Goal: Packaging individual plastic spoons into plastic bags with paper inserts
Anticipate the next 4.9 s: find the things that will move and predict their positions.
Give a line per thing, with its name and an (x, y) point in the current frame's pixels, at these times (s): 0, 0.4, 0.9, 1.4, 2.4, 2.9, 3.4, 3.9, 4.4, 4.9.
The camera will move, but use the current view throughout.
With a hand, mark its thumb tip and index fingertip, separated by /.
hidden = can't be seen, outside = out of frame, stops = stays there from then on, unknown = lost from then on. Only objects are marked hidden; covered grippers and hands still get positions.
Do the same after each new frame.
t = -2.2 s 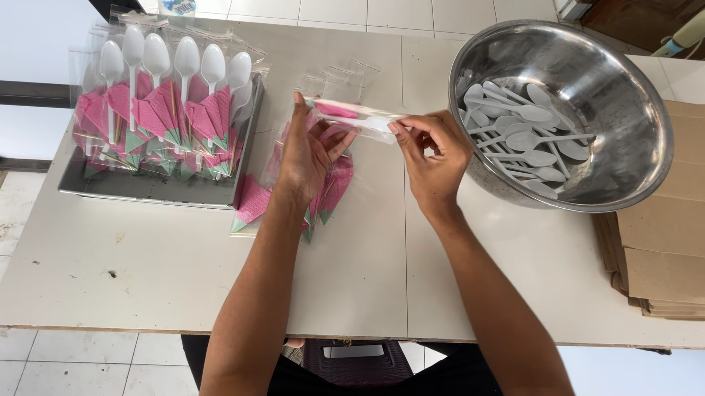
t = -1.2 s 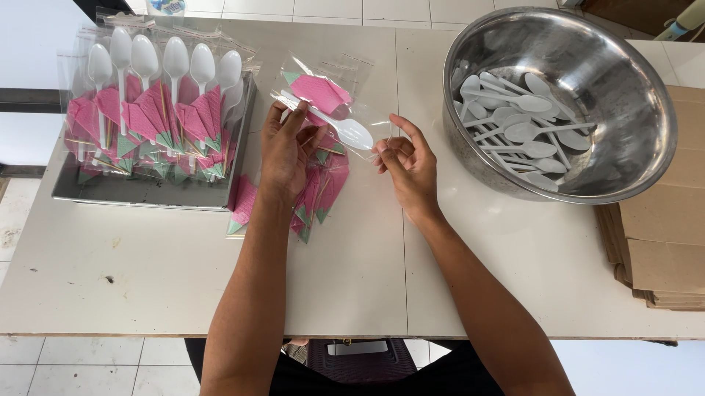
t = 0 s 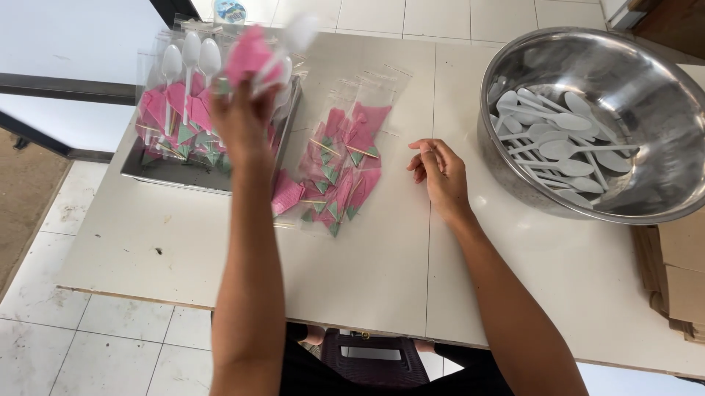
clear bag with pink insert and spoon: (268, 57) (158, 89) (170, 91) stops
clear bag with pink paper insert: (367, 121) (367, 121) (367, 121) (375, 111) (375, 157) (393, 160) (387, 149) (391, 146) (389, 151) (386, 136)
left hand: (255, 73)/(234, 65) (145, 122)/(131, 117) (245, 96)/(241, 84) (372, 137)/(355, 116) (363, 154)/(385, 132) (406, 160)/(410, 147) (398, 149)/(396, 146) (404, 151)/(403, 140) (407, 154)/(398, 145) (378, 113)/(379, 101)
right hand: (424, 146)/(411, 150) (416, 151)/(403, 156) (416, 155)/(406, 157) (417, 157)/(407, 158) (433, 147)/(447, 121) (422, 150)/(429, 134) (413, 152)/(419, 140) (417, 154)/(419, 151) (413, 153)/(406, 153) (417, 154)/(409, 141)

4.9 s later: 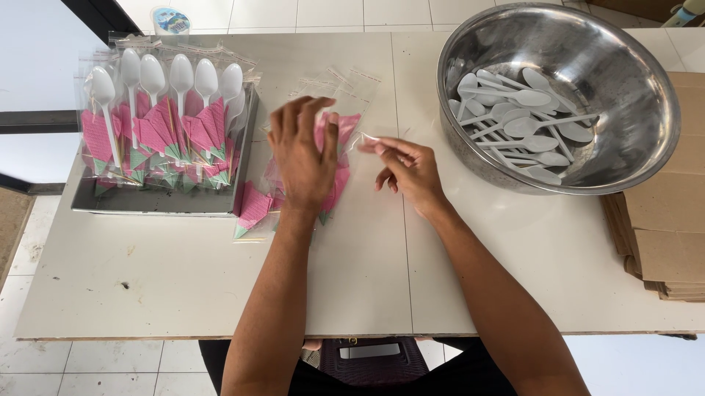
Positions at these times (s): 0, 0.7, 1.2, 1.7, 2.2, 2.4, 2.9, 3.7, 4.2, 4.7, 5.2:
clear bag with pink paper insert: (344, 136) (338, 144) (335, 144) (342, 130) (347, 131) (342, 128) (324, 117) (323, 120) (322, 118) (324, 118) (312, 111)
white plastic spoon: (543, 123) (543, 123) (543, 123) (543, 123) (543, 123) (543, 123) (543, 123) hidden hidden (537, 56) (406, 142)
left hand: (331, 114)/(330, 101) (318, 114)/(342, 105) (299, 107)/(319, 101) (321, 117)/(331, 93) (353, 125)/(351, 108) (343, 120)/(341, 108) (319, 109)/(319, 111) (311, 111)/(312, 119) (312, 111)/(309, 120) (311, 110)/(311, 117) (293, 106)/(302, 113)
right hand: (379, 150)/(370, 138) (347, 173)/(344, 157) (345, 182)/(327, 153) (359, 172)/(351, 127) (362, 169)/(357, 126) (363, 167)/(358, 126) (370, 157)/(361, 145) (505, 76)/(497, 78) (538, 138)/(542, 130) (541, 45)/(535, 42) (430, 142)/(428, 138)

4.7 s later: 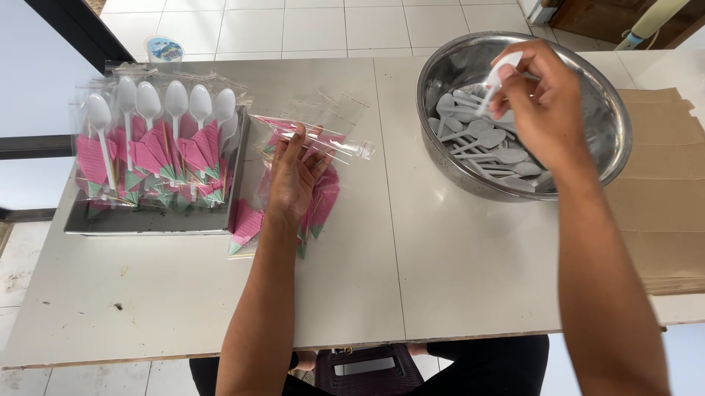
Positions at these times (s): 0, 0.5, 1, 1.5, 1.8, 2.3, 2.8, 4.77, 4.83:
clear bag with pink paper insert: (313, 136) (302, 131) (313, 134) (331, 143) (329, 145) (336, 148) (329, 139) (146, 142) (145, 145)
white plastic spoon: (498, 79) (389, 156) (380, 155) (349, 149) (342, 150) (342, 148) (335, 142) (144, 137) (145, 137)
left hand: (300, 130)/(301, 136) (283, 126)/(292, 133) (297, 128)/(304, 128) (325, 133)/(326, 134) (331, 139)/(326, 136) (345, 149)/(340, 141) (338, 144)/(333, 146) (174, 160)/(132, 151) (174, 156)/(136, 147)
right hand: (501, 70)/(496, 68) (410, 155)/(409, 152) (400, 162)/(399, 160) (389, 163)/(380, 148) (379, 166)/(379, 154) (388, 163)/(385, 152) (398, 159)/(387, 155) unknown

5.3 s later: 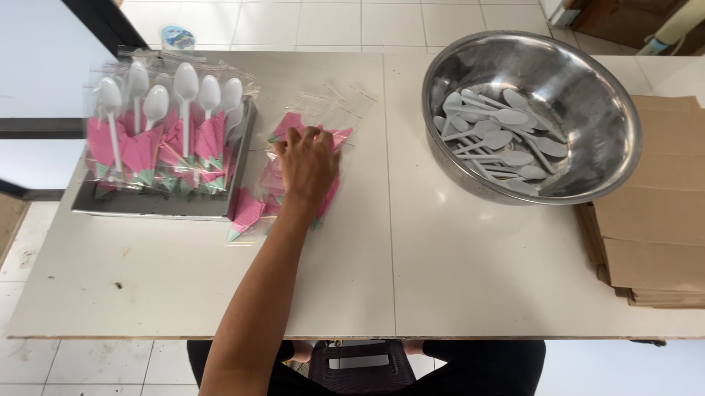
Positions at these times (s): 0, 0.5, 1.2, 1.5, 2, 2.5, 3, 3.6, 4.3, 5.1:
clear bag with pink paper insert: (337, 132) (348, 131) (366, 145) (371, 159) (352, 170) (373, 182) (353, 190) (350, 188) (352, 180) (344, 144)
left hand: (336, 154)/(328, 142) (336, 151)/(335, 146) (339, 148)/(346, 130) (330, 164)/(345, 157) (323, 140)/(346, 162) (317, 133)/(357, 178) (362, 166)/(364, 161) (364, 166)/(363, 162) (360, 164)/(359, 161) (324, 127)/(303, 111)

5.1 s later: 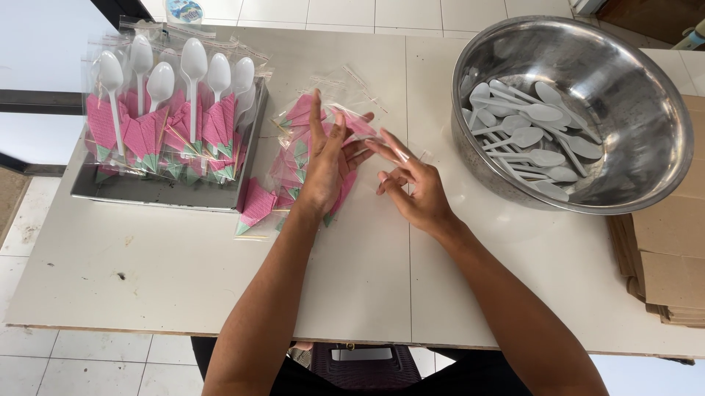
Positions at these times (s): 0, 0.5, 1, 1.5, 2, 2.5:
clear bag with pink paper insert: (363, 137) (357, 137) (348, 132) (345, 131) (352, 133) (357, 134)
left hand: (340, 117)/(316, 96) (341, 119)/(312, 93) (333, 115)/(305, 94) (318, 111)/(302, 109) (326, 112)/(315, 110) (337, 111)/(329, 107)
right hand: (383, 175)/(381, 132) (380, 181)/(373, 139) (383, 178)/(372, 147) (417, 158)/(406, 155) (514, 163)/(503, 165) (535, 144)/(527, 145)

